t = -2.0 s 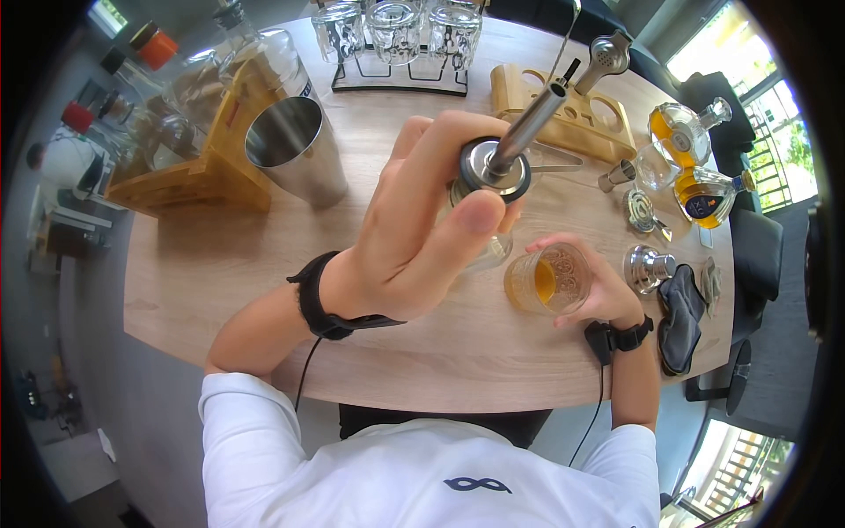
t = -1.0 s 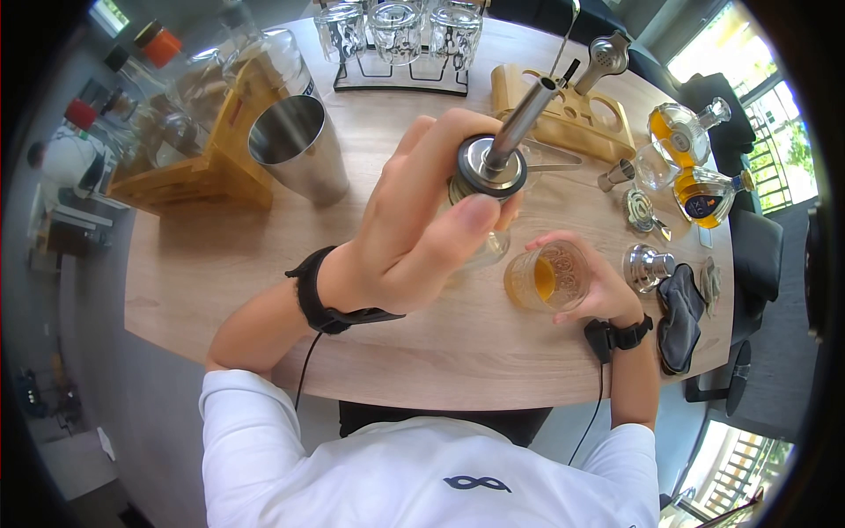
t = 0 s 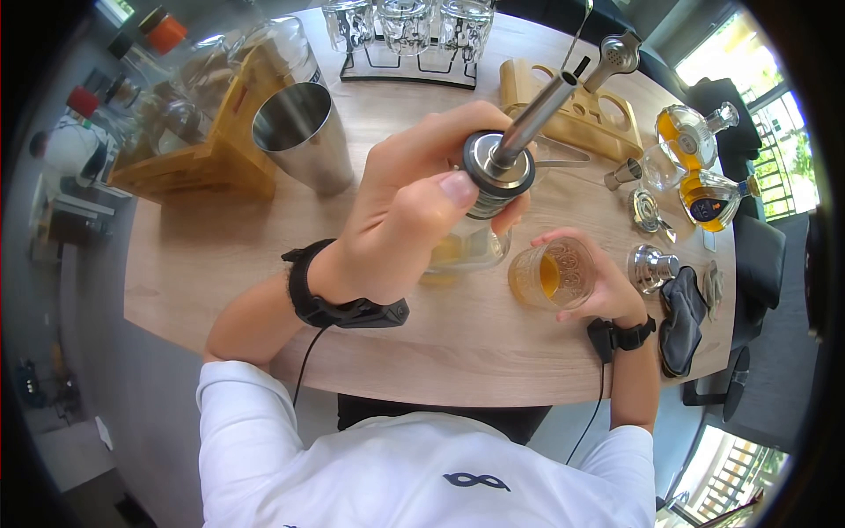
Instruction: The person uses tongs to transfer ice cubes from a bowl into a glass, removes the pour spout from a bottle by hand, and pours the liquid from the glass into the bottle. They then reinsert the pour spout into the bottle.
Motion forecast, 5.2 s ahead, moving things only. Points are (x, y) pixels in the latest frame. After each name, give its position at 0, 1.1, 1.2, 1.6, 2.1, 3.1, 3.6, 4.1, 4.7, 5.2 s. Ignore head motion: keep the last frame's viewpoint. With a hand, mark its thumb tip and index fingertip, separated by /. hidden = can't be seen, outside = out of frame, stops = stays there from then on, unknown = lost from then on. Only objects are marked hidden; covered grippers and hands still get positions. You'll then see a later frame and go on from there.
metal pour spout with black stopper: (507, 154) (517, 152) (521, 151) (521, 148) (546, 149) (552, 148) (549, 147) (551, 149) (162, 165) (303, 240)
clear glass bottle: (466, 242) (474, 241) (476, 240) (482, 237) (482, 234) (488, 230) (483, 230) (487, 232) (474, 231) (474, 231)
left hand: (466, 185)/(519, 174) (488, 167)/(521, 173) (491, 174)/(526, 164) (504, 185)/(524, 127) (519, 194)/(531, 134) (555, 210)/(535, 136) (555, 210)/(526, 138) (558, 227)/(528, 134) (157, 270)/(246, 137) (304, 257)/(296, 243)

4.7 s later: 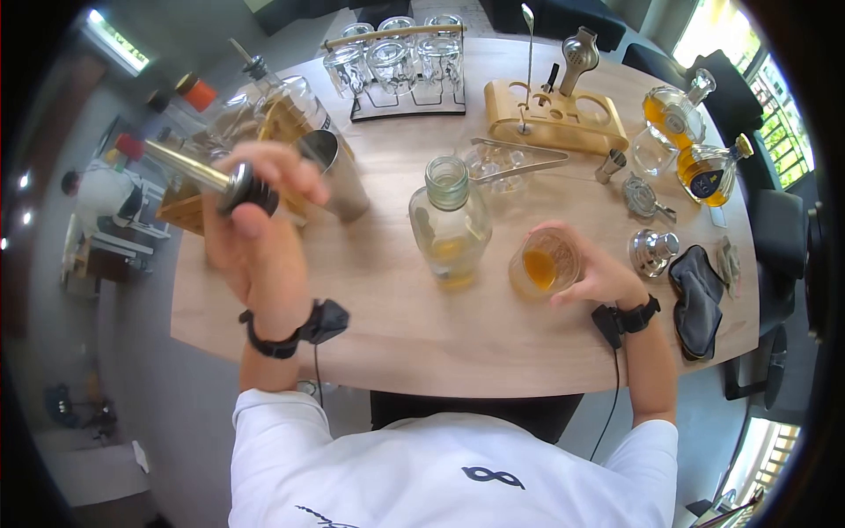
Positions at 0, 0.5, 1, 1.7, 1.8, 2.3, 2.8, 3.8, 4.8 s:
metal pour spout with black stopper: (230, 185) (329, 257) stops
patterned glass tumbler: (545, 265) (545, 264) (547, 266) (623, 241) (626, 235) (618, 220) (617, 207) (617, 195) (615, 192)
clear glass bottle: (450, 227) (450, 227) (450, 227) (503, 248) (514, 253) (513, 259) (518, 257) stops
left hand: (235, 218)/(273, 170) (331, 272)/(324, 261) (423, 301)/(382, 220) (539, 254)/(532, 233) (544, 263)/(539, 239) (555, 288)/(545, 246) (555, 291)/(546, 243) (551, 276)/(546, 236) (549, 278)/(557, 233)
right hand: (550, 311)/(535, 230) (551, 308)/(535, 228) (547, 309)/(533, 234) (607, 304)/(610, 174) (603, 299)/(617, 167) (607, 294)/(607, 157) (613, 276)/(604, 143) (631, 262)/(591, 125) (641, 259)/(578, 116)

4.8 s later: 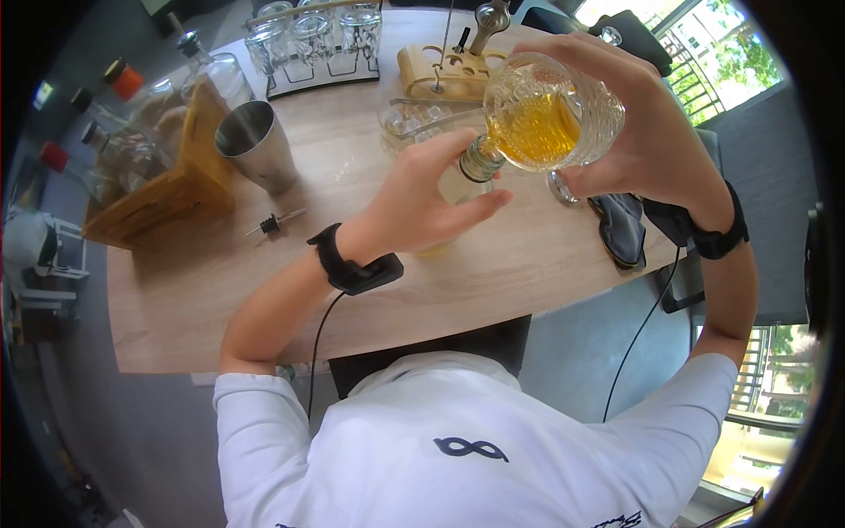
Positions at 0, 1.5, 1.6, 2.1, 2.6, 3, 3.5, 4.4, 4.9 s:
right hand: (577, 164)/(520, 58) (562, 186)/(514, 51) (563, 186)/(512, 51) (563, 189)/(508, 53) (563, 180)/(506, 51) (567, 183)/(507, 53) (570, 183)/(501, 53) (563, 170)/(493, 57) (568, 165)/(491, 56)

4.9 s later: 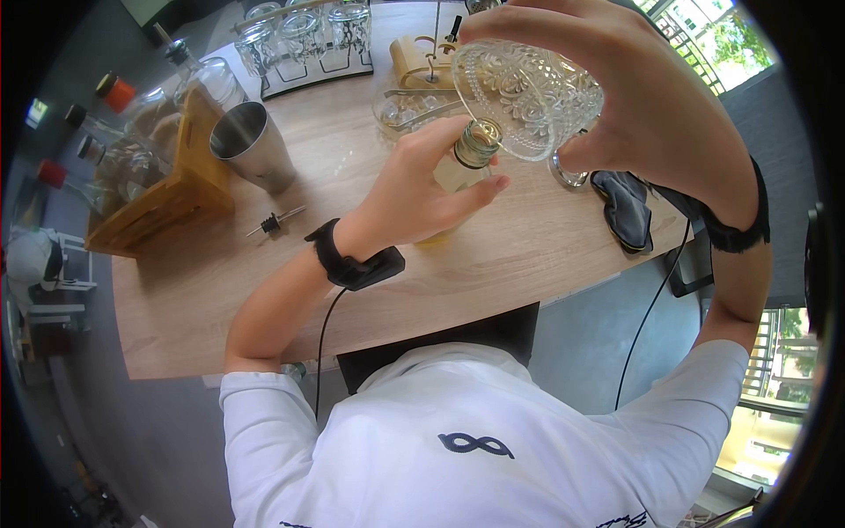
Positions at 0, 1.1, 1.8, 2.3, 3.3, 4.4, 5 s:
metal pour spout with black stopper: (272, 224) (272, 224) (272, 224) (272, 224) (297, 215) (502, 74) (487, 108)
patterned glass tumbler: (528, 99) (563, 142) (533, 147) stops
clear glass bottle: (458, 173) (458, 173) (456, 173) (441, 175) (472, 166) stops
left hand: (498, 187)/(492, 152) (488, 184)/(482, 161) (486, 186)/(477, 159) (467, 185)/(451, 95) (305, 223)/(307, 213) (494, 92)/(495, 68) (479, 141)/(493, 116)
right hand: (566, 146)/(476, 37) (541, 173)/(560, 107) (526, 169)/(540, 121) (524, 178)/(527, 119) (487, 200)/(474, 184) (485, 203)/(468, 186) (487, 206)/(467, 189)

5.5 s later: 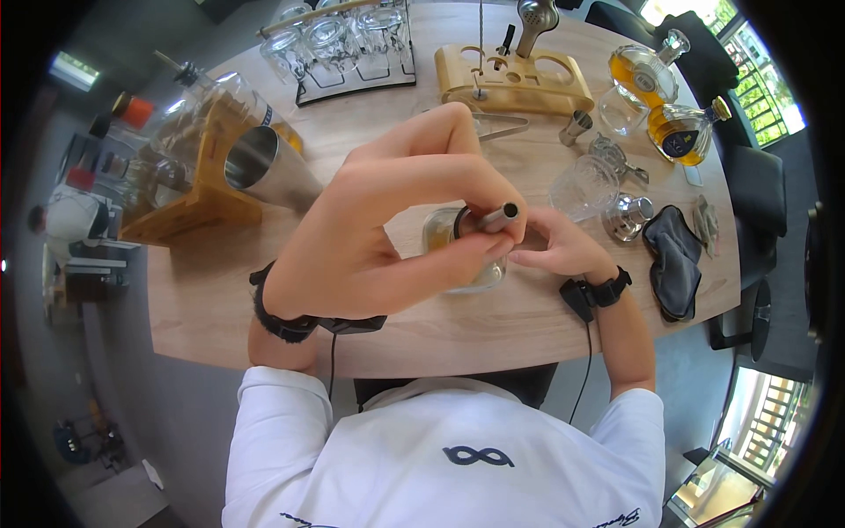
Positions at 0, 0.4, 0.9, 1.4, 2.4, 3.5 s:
metal pour spout with black stopper: (486, 222) (490, 222) (498, 230) (497, 234) (507, 240) (336, 85)
clear glass bottle: (463, 247) (453, 247) (454, 244) (450, 239) (455, 251) (369, 154)
left hand: (470, 250)/(499, 233) (489, 246)/(523, 241) (476, 270)/(521, 227) (463, 273)/(501, 223) (447, 296)/(501, 232) (356, 189)/(350, 109)

